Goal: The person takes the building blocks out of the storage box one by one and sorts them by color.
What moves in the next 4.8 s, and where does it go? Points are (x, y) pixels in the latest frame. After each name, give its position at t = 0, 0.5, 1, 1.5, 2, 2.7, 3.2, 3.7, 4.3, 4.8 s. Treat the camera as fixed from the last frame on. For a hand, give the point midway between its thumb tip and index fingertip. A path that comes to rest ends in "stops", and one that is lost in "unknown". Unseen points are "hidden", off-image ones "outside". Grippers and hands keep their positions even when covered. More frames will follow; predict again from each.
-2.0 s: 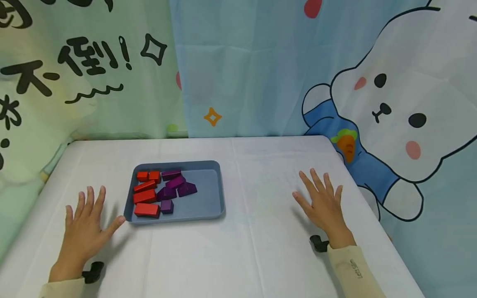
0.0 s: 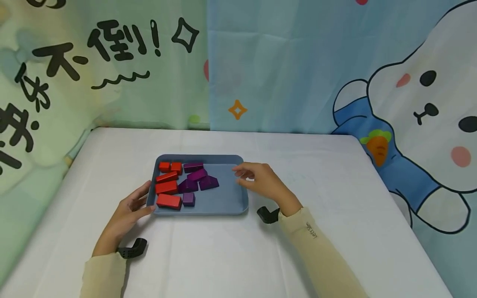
dark purple peaked block: (209, 182) (209, 182) (207, 182) (209, 180) (238, 171) (267, 166) stops
right hand: (250, 175) (232, 175) (227, 180) (230, 179) (257, 172) (284, 166) (285, 167) (275, 151) (230, 159) (220, 171)

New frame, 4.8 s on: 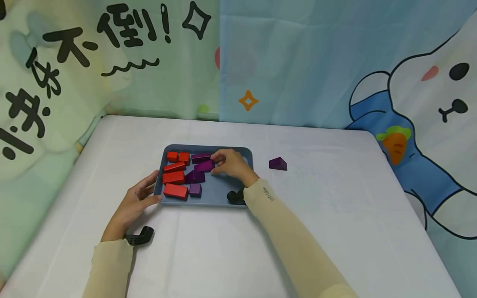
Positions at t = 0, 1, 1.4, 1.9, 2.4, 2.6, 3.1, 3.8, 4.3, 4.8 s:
bright purple tapered block: (204, 166) (234, 156) (267, 155) (297, 158) (302, 166) stops
right hand: (229, 164) (256, 156) (288, 156) (316, 159) (320, 166) (321, 165) (297, 147) (239, 151) (227, 155) (227, 156)

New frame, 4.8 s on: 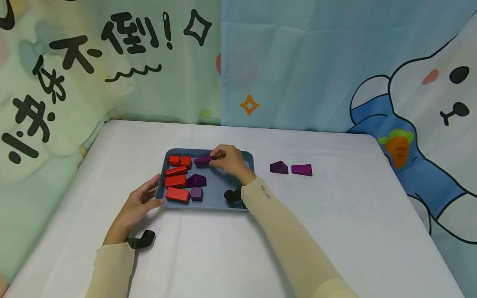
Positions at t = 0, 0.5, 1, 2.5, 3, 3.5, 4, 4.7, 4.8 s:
long dark purple block: (204, 161) (234, 153) (285, 155) (326, 169) stops
right hand: (228, 159) (258, 153) (305, 154) (347, 164) (297, 168) (254, 177) (223, 184) (214, 188) (217, 186)

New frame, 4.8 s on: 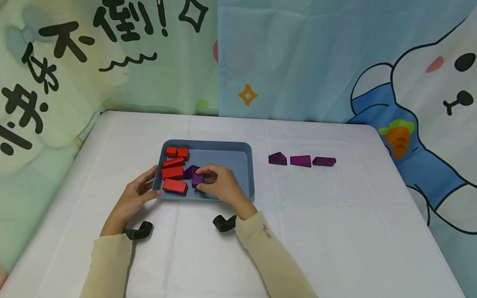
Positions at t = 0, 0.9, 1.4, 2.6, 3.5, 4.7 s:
small purple cube-like block: (198, 180) (304, 161) (340, 154) (344, 162) stops
right hand: (215, 178) (316, 160) (352, 153) (345, 145) (262, 151) (215, 169)

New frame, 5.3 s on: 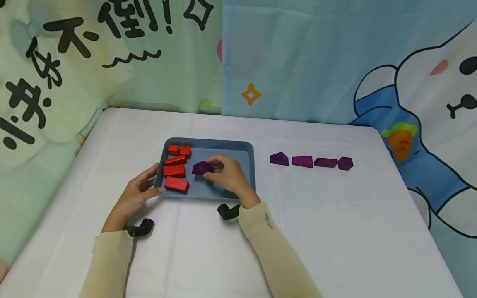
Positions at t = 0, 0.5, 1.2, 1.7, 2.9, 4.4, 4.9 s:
dark purple peaked block: (203, 168) (238, 165) (323, 158) (359, 154) (363, 166) stops
right hand: (223, 168) (257, 165) (340, 158) (372, 155) (374, 153) (229, 170) (206, 179)

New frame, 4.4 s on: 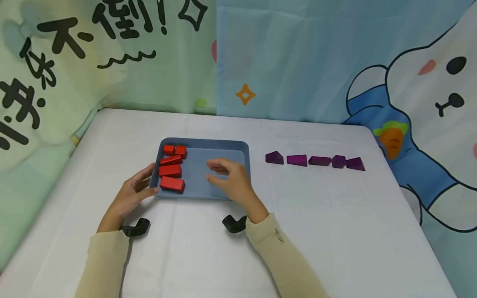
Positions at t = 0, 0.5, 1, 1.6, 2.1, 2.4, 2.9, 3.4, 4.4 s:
red arch block: (172, 185) (172, 185) (172, 183) (200, 175) (255, 166) (270, 167) (274, 171) stops
right hand: (224, 168) (201, 178) (196, 181) (224, 174) (276, 167) (290, 167) (294, 169) (286, 160) (213, 164)

